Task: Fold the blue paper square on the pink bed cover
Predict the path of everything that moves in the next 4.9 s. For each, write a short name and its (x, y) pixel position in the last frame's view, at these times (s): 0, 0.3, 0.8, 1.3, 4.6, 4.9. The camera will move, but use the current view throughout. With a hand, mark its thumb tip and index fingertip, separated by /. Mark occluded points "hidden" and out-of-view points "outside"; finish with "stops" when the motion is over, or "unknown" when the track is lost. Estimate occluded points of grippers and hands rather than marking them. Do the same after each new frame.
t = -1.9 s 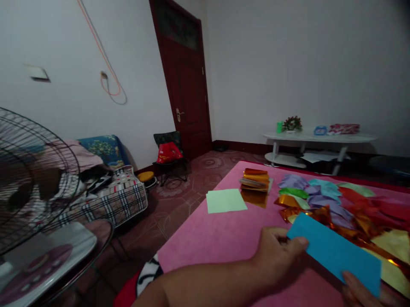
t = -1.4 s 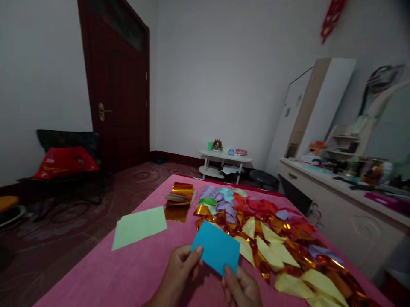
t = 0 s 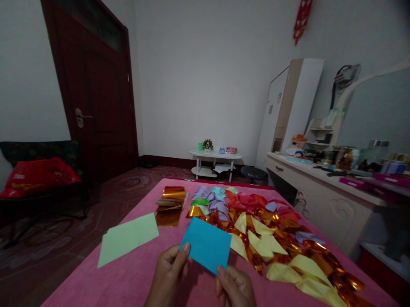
blue paper square: (207, 245) (191, 230) (203, 245) (208, 257) (211, 283) (205, 265)
left hand: (188, 244)/(186, 269) (177, 234)/(174, 259) (200, 256)/(198, 265) (197, 250)/(190, 270) (201, 256)/(201, 260) (198, 253)/(198, 256)
right hand: (218, 266)/(218, 296) (215, 268)/(208, 291) (206, 275)/(198, 295) (204, 283)/outside unknown

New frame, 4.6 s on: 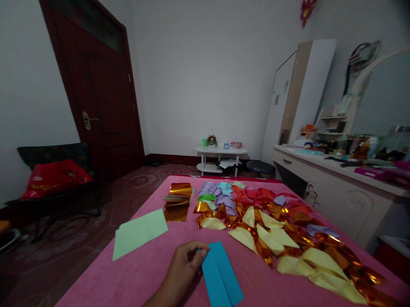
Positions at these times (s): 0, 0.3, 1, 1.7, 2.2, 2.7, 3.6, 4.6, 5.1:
blue paper square: (221, 275) (214, 258) (213, 283) (212, 283) (216, 268) (217, 280) (208, 264) (217, 260) (204, 265)
left hand: (210, 249)/(210, 253) (206, 246)/(207, 249) (211, 257)/(214, 264) (210, 261)/(214, 268) (207, 260)/(210, 252) (215, 286)/(216, 290) (198, 259)/(205, 255) (187, 241)/(191, 229) (195, 249)/(194, 234)

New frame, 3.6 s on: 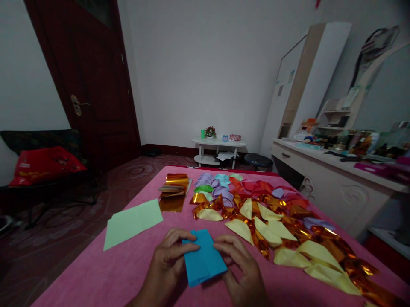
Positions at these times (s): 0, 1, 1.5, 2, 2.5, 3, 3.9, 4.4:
blue paper square: (204, 257) (213, 252) (199, 257) (199, 275) (198, 275) (198, 275) (207, 280) (199, 274)
left hand: (194, 252)/(201, 248) (183, 233)/(187, 220) (191, 241)/(191, 226) (194, 250)/(194, 227) (194, 254)/(195, 232) (194, 256)/(195, 235) (201, 268)/(202, 235) (194, 247)/(197, 245)
right hand: (225, 267)/(212, 248) (231, 263)/(217, 249) (222, 261)/(208, 246) (212, 277)/(195, 286) (215, 279)/(197, 288) (215, 280)/(197, 288) (230, 265)/(214, 261) (212, 266)/(213, 237)

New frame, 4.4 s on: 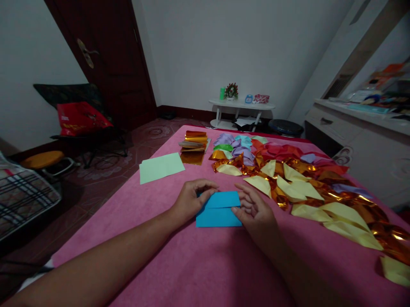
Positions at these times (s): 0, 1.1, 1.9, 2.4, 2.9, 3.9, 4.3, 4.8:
left hand: (217, 191)/(219, 189) (223, 202)/(220, 179) (217, 205)/(220, 194) (199, 217)/(220, 214) (204, 240)/(223, 214) (215, 208)/(208, 214) (215, 203)/(203, 209) (213, 206)/(203, 210)
right hand: (233, 206)/(234, 186) (240, 196)/(238, 189) (237, 205)/(231, 203) (252, 229)/(232, 215) (236, 226)/(235, 225) (236, 209)/(241, 217) stops

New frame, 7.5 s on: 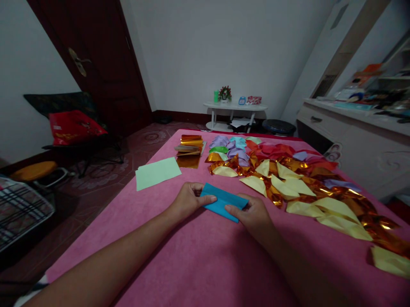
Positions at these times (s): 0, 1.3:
blue paper square: (223, 202) (229, 193)
left hand: (219, 199)/(216, 198) (229, 202)/(219, 214)

